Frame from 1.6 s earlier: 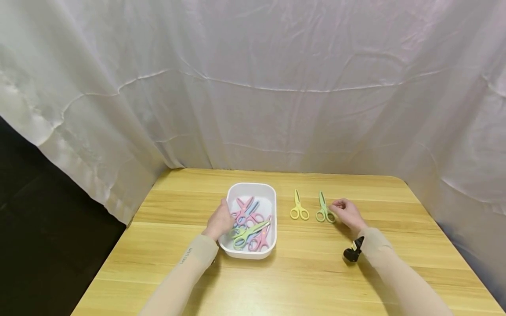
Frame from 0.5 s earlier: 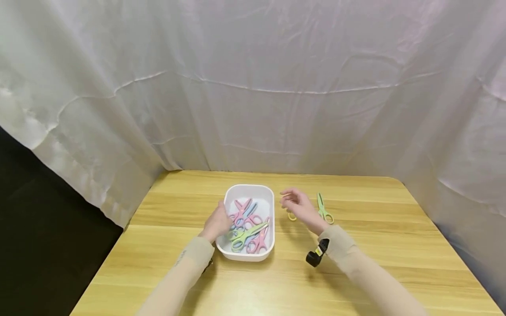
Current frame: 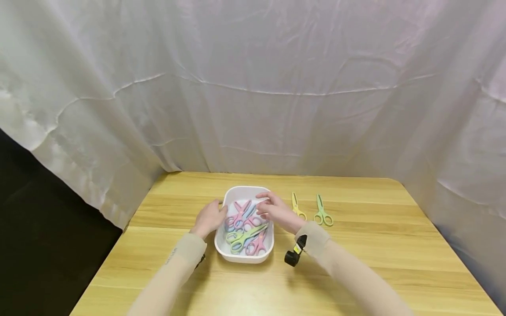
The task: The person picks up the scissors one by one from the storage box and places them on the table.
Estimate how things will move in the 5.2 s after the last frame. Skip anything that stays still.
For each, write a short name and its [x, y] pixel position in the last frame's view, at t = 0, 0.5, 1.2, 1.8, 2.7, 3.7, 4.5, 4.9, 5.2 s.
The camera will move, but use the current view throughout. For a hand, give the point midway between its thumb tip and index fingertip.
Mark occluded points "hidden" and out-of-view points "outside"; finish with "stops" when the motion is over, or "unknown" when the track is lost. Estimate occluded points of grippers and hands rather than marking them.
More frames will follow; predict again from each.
left hand: [225, 203] [226, 206] [227, 213] [223, 207] [224, 207] [223, 205] [223, 213] stops
right hand: [259, 202] [251, 199] [243, 207] [238, 214] [237, 215] [248, 209] [246, 220] [245, 217] [245, 212]

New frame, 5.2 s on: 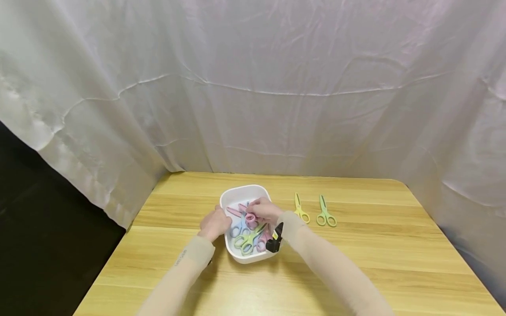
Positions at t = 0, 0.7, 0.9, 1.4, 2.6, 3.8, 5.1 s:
pink scissors with purple blades: [249, 214] [253, 208] [257, 206] [269, 200] [298, 205] [328, 204] [351, 209]
right hand: [248, 212] [252, 204] [255, 201] [269, 196] [299, 202] [329, 203] [351, 209]

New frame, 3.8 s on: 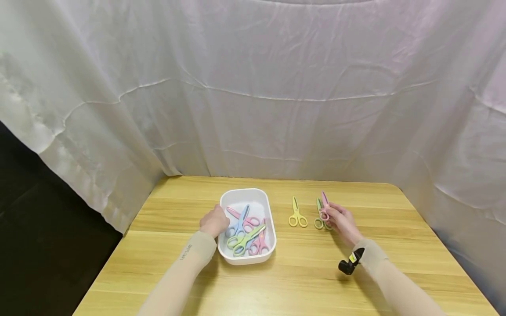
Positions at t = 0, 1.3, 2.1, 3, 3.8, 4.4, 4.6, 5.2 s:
pink scissors with purple blades: [326, 207] [348, 212] stops
right hand: [326, 206] [348, 212] [348, 214] [353, 216] [351, 218] [351, 217] [351, 216] [352, 211]

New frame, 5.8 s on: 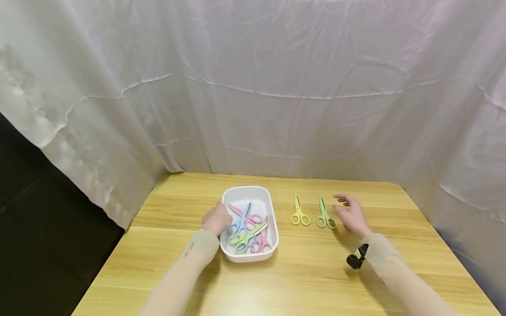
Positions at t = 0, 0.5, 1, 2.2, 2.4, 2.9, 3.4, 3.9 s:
right hand: [336, 200] [307, 200] [281, 200] [246, 219] [244, 221] [247, 232] stops

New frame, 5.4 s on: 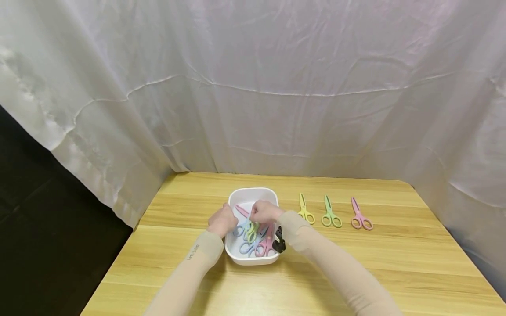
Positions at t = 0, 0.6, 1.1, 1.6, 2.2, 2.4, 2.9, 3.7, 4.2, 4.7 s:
light green scissors: [253, 229] [251, 231] [251, 230] [253, 230] [257, 226] [259, 225] [258, 222] [260, 208] [263, 203] [263, 201]
right hand: [253, 221] [252, 222] [252, 220] [253, 221] [255, 219] [257, 219] [255, 216] [253, 196] [259, 191] [262, 188]

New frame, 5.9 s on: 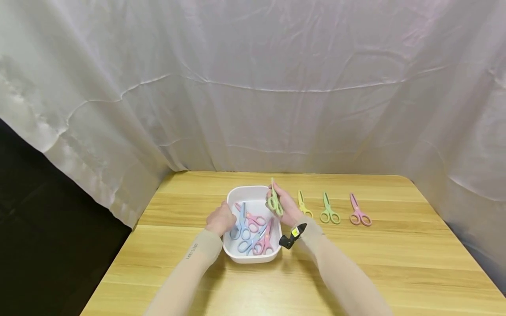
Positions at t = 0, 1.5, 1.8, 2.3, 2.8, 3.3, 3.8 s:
light green scissors: [274, 198] [333, 209] [346, 209] [362, 207] [380, 205] [389, 210] [392, 213]
right hand: [273, 184] [342, 198] [341, 201] unknown

